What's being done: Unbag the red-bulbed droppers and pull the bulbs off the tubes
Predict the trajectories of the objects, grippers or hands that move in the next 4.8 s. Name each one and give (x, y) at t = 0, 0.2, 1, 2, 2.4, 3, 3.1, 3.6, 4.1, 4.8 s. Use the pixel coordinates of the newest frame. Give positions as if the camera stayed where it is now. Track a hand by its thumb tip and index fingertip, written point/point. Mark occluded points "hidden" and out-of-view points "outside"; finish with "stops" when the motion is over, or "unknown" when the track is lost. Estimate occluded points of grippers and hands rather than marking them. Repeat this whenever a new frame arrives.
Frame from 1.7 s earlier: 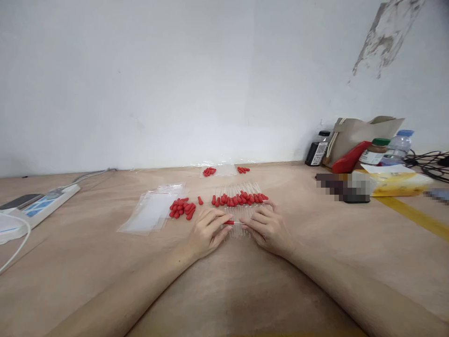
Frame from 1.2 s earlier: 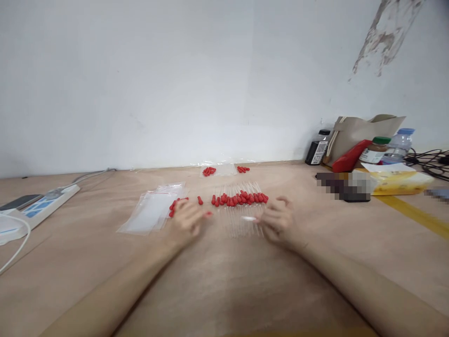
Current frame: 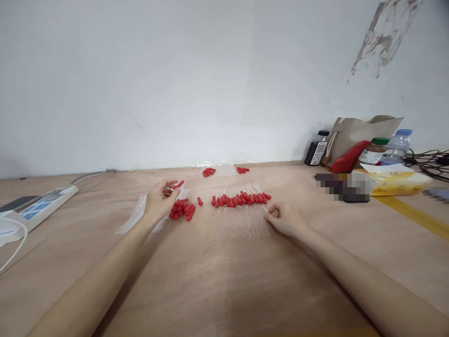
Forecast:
red rubber bulb: (179, 184) (181, 186) (188, 194) hidden hidden hidden hidden hidden hidden hidden
red rubber bulb: (214, 201) (214, 201) (214, 201) (215, 201) (212, 200) (218, 216) (219, 217) (219, 219) (226, 219) (208, 214)
clear dropper tube: hidden hidden hidden hidden hidden (236, 214) (237, 215) (238, 219) (243, 219) (255, 215)
left hand: (180, 188)/(178, 182) (181, 189)/(180, 183) (189, 196)/(190, 196) (216, 195)/(209, 200) (210, 201)/(208, 206) (216, 219)/(221, 216) (217, 219)/(221, 217) (217, 220)/(221, 218) (225, 222)/(227, 219) (208, 216)/(210, 219)
right hand: (268, 214)/(270, 215) (267, 214)/(269, 215) (264, 216)/(263, 215) (262, 214)/(261, 215) (260, 214)/(258, 211) (263, 207)/(263, 205) (264, 205)/(263, 206) (266, 204)/(265, 213) (248, 223)/(242, 217) (260, 216)/(262, 222)

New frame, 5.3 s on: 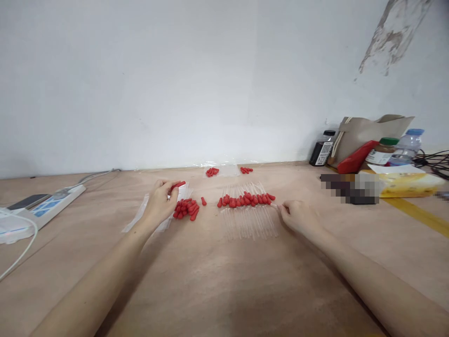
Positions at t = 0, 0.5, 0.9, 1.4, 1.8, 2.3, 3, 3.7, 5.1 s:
red rubber bulb: (179, 184) (189, 192) (192, 196) hidden hidden hidden hidden hidden hidden
clear dropper tube: (279, 212) (270, 215) (269, 219) hidden hidden hidden hidden hidden hidden
red rubber bulb: (220, 203) (220, 203) (220, 203) (220, 203) (220, 200) (222, 198) (222, 218) (232, 233) (190, 189)
clear dropper tube: hidden hidden hidden hidden hidden hidden (241, 216) (245, 235) (259, 218)
left hand: (178, 187)/(183, 183) (190, 192)/(188, 188) (194, 195)/(190, 196) (212, 197)/(210, 200) (225, 202)/(224, 199) (226, 197)/(227, 193) (213, 223)/(217, 216) (231, 236)/(231, 232) (190, 190)/(188, 182)
right hand: (280, 205)/(283, 215) (272, 213)/(269, 211) (267, 213)/(265, 212) (266, 215)/(264, 215) (264, 216)/(263, 219) (264, 216)/(262, 217) (276, 204)/(265, 198) (247, 235)/(246, 234) (262, 219)/(257, 214)

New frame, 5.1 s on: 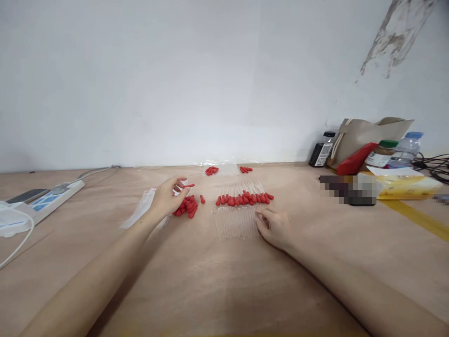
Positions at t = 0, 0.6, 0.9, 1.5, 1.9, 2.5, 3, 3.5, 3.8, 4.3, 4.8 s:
red rubber bulb: (189, 186) (191, 190) (195, 197) hidden hidden hidden hidden hidden hidden hidden hidden
red rubber bulb: (202, 198) (202, 198) (200, 199) (208, 198) hidden hidden hidden (216, 196) stops
red rubber bulb: (218, 200) (218, 200) (218, 200) (218, 200) (217, 199) (216, 197) (215, 195) (224, 222) (230, 231) (230, 237) (228, 239)
clear dropper tube: hidden hidden hidden hidden hidden hidden (230, 187) (239, 222) (243, 234) (242, 238) (241, 238)
left hand: (189, 188)/(187, 180) (197, 191)/(194, 191) (199, 197)/(196, 198) (202, 193)/(202, 195) (221, 195)/(216, 199) (219, 196)/(216, 197) (213, 196)/(212, 200) (221, 225)/(222, 226) (229, 236)/(232, 227) (230, 236)/(224, 235) (227, 238)/(222, 237)
right hand: (260, 218)/(255, 213) (252, 225)/(252, 216) (253, 219)/(253, 216) (260, 210)/(260, 202) (264, 205)/(261, 201) (262, 206)/(259, 204) (264, 204)/(259, 203) (251, 228)/(244, 219) (246, 235)/(242, 232) (245, 237)/(245, 239) (244, 241)/(245, 242)

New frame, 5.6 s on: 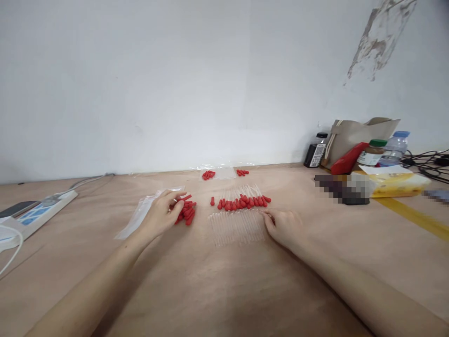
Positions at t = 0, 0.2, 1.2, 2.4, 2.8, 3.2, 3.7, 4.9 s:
red rubber bulb: (187, 198) (195, 202) hidden hidden hidden hidden hidden hidden
red rubber bulb: (220, 205) (220, 205) (217, 204) (232, 232) (232, 239) (230, 241) (194, 205) hidden
clear dropper tube: hidden hidden hidden (248, 230) (244, 239) (242, 240) (258, 207) (261, 223)
left hand: (183, 200)/(188, 194) (196, 205)/(198, 201) (220, 207)/(217, 206) (219, 235)/(228, 231) (233, 243)/(234, 239) (228, 242)/(226, 243) (198, 213)/(203, 212) (206, 201)/(205, 204)
right hand: (267, 215)/(263, 214) (266, 218)/(263, 217) (264, 211)/(267, 225) (251, 232)/(246, 228) (248, 239)/(248, 239) (246, 240)/(250, 242) (264, 212)/(267, 221) (265, 220)/(260, 223)

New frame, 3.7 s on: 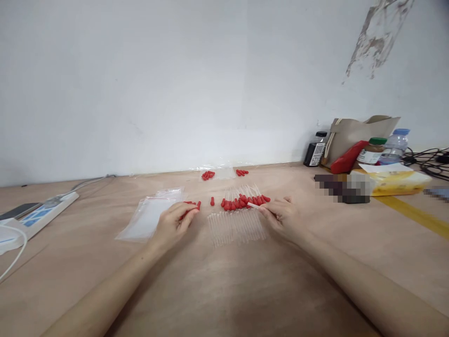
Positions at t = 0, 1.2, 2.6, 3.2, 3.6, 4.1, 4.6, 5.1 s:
clear dropper tube: (257, 207) (260, 222) hidden hidden hidden hidden hidden hidden
red rubber bulb: (223, 203) (223, 203) (220, 202) (216, 225) (223, 234) (225, 241) (227, 246) (203, 220)
clear dropper tube: hidden hidden (230, 191) (235, 223) (238, 233) (239, 240) (239, 244) (257, 214)
left hand: (197, 213)/(201, 212) (205, 200)/(204, 204) (220, 196)/(216, 202) (212, 229)/(212, 233) (220, 239)/(222, 239) (227, 245)/(225, 240) (226, 245)/(221, 247) (201, 223)/(206, 220)
right hand: (262, 211)/(265, 221) (264, 219)/(259, 222) (264, 218)/(259, 219) (264, 212)/(257, 203) (244, 235)/(238, 230) (243, 239)/(240, 239) (245, 241)/(243, 241) (261, 214)/(260, 219)

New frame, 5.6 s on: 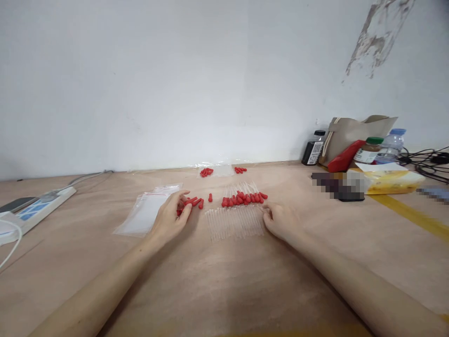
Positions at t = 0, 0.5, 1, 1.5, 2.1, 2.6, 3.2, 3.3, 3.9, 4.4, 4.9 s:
red rubber bulb: (187, 200) (194, 190) hidden hidden hidden hidden hidden hidden hidden hidden hidden
red rubber bulb: (224, 202) (224, 202) (224, 202) (225, 200) (211, 215) (225, 229) (224, 238) (225, 239) (221, 239) (204, 215) (198, 212)
clear dropper tube: hidden hidden hidden hidden (228, 203) (241, 229) (236, 238) (237, 239) (235, 238) (253, 214) (249, 222)
left hand: (190, 204)/(190, 193) (198, 192)/(195, 192) (199, 188)/(196, 193) (231, 206)/(222, 204) (207, 218)/(208, 216) (220, 232)/(222, 228) (225, 239)/(225, 239) (224, 239)/(224, 240) (217, 238)/(215, 243) (202, 219)/(210, 210) (197, 214)/(203, 207)
right hand: (267, 211)/(263, 209) (258, 213)/(260, 207) (258, 212)/(260, 207) (260, 207)/(262, 203) (258, 209)/(259, 192) (244, 231)/(240, 227) (242, 237)/(240, 239) (242, 238)/(240, 240) (244, 237)/(244, 239) (257, 215)/(251, 214) (244, 233)/(243, 218)

